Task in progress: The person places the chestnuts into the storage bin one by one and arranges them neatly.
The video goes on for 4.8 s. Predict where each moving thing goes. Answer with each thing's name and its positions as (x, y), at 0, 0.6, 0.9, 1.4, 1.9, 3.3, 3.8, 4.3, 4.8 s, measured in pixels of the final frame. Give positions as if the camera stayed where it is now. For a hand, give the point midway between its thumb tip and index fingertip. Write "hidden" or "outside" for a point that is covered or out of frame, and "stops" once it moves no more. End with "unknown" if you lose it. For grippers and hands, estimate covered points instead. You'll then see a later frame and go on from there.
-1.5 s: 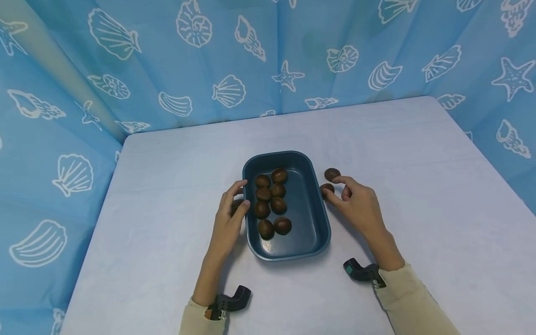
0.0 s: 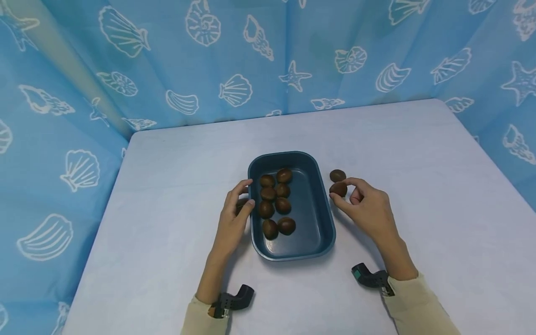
brown chestnut: (338, 190) (324, 200) (310, 209) (284, 228) (275, 239) (275, 247) stops
right hand: (339, 190) (326, 203) (311, 213) (285, 229) (275, 238) (318, 189) (338, 179) stops

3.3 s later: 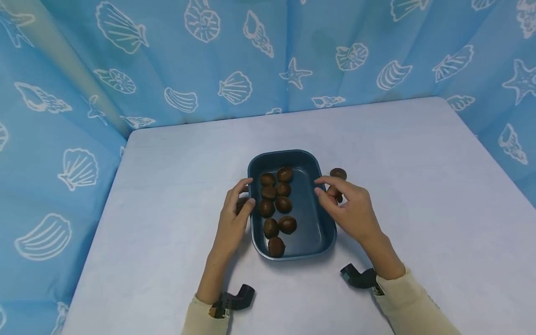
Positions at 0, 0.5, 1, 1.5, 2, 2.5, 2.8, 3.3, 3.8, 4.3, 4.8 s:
brown chestnut: (338, 174) (338, 174) (338, 175) (338, 175) (337, 177) (342, 178) (341, 180) (324, 192) (305, 206) (292, 223) (291, 227)
right hand: (319, 188) (339, 177) (340, 174) (340, 174) (340, 176) (344, 179) (343, 181) (327, 194) (309, 210) (295, 224) (294, 229)

